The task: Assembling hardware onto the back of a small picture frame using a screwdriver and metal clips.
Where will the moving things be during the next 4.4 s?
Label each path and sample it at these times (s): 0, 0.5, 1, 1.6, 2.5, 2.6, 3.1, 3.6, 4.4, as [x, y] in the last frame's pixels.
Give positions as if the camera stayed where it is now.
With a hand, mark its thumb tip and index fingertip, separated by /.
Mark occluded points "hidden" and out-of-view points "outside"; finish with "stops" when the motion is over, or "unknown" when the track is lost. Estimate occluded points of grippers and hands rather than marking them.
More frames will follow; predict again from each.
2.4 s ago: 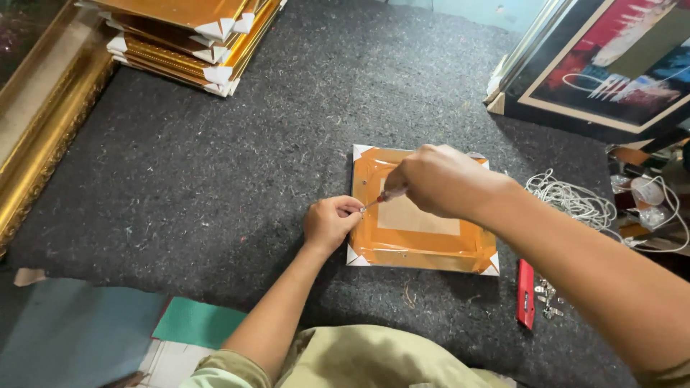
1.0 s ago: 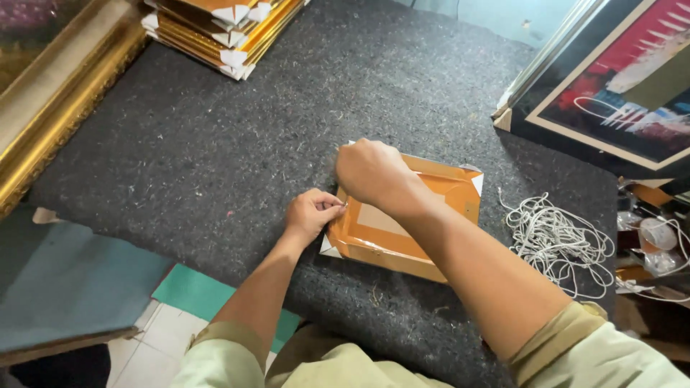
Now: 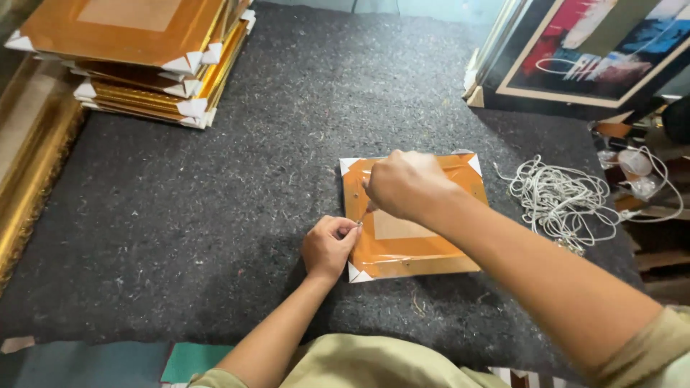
right hand: [367, 203]/[381, 196] [371, 201]/[376, 211] [399, 202]/[393, 208] [399, 206]/[381, 216] [377, 198]/[396, 197] [370, 210]/[401, 201] [374, 202]/[385, 203] [373, 207]/[374, 215] [371, 206]/[376, 215]

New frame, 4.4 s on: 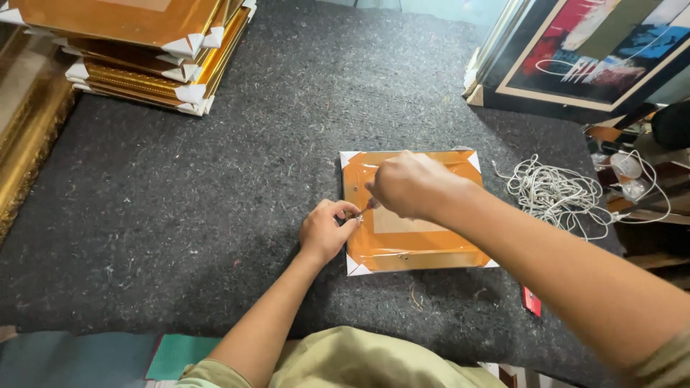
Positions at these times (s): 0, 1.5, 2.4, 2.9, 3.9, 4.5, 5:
right hand: [376, 195]/[380, 205] [371, 191]/[399, 191] [388, 193]/[375, 202] [387, 193]/[372, 195] [370, 197]/[376, 199] [374, 196]/[378, 207] [382, 207]/[371, 212]

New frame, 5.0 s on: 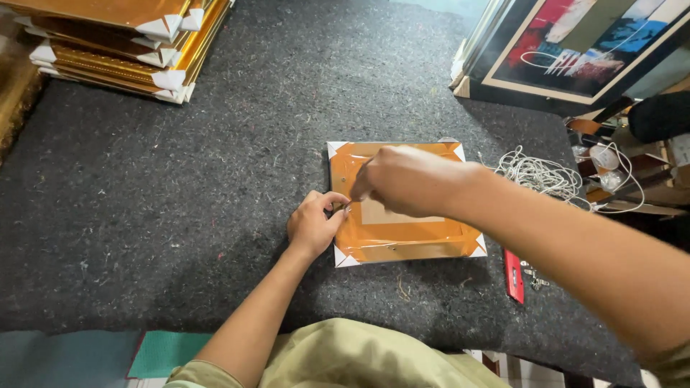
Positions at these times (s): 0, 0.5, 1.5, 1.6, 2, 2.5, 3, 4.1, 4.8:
small screwdriver with clear and red handle: [362, 196] [370, 194] [369, 193] [366, 194] [378, 192] [365, 192] [365, 188] [372, 181] [366, 187]
left hand: [344, 212]/[347, 203] [343, 214]/[343, 201] [346, 214]/[343, 194] [348, 213]/[343, 193] [351, 216]/[336, 186] [350, 214]/[337, 185] [343, 212]/[342, 204] stops
right hand: [373, 195]/[361, 201] [378, 190]/[385, 177] [374, 184]/[369, 194] [363, 184]/[375, 191] [384, 188]/[373, 178] [357, 191]/[371, 183] [378, 182]/[365, 193] [403, 177]/[369, 171] [384, 184]/[364, 189]

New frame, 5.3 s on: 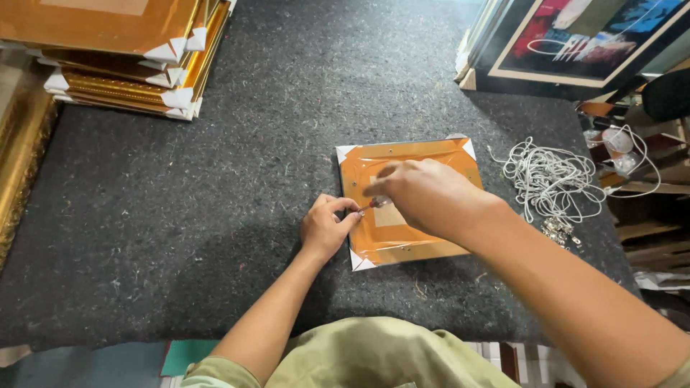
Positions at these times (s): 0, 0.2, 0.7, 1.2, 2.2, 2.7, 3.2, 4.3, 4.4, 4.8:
right hand: [389, 197]/[383, 206] [384, 193]/[391, 206] [396, 203]/[380, 206] [388, 199]/[384, 184] [370, 200]/[385, 202] [381, 193]/[379, 203] [403, 201]/[380, 208] [368, 199]/[392, 197] [397, 208]/[396, 182] [376, 190]/[390, 195]

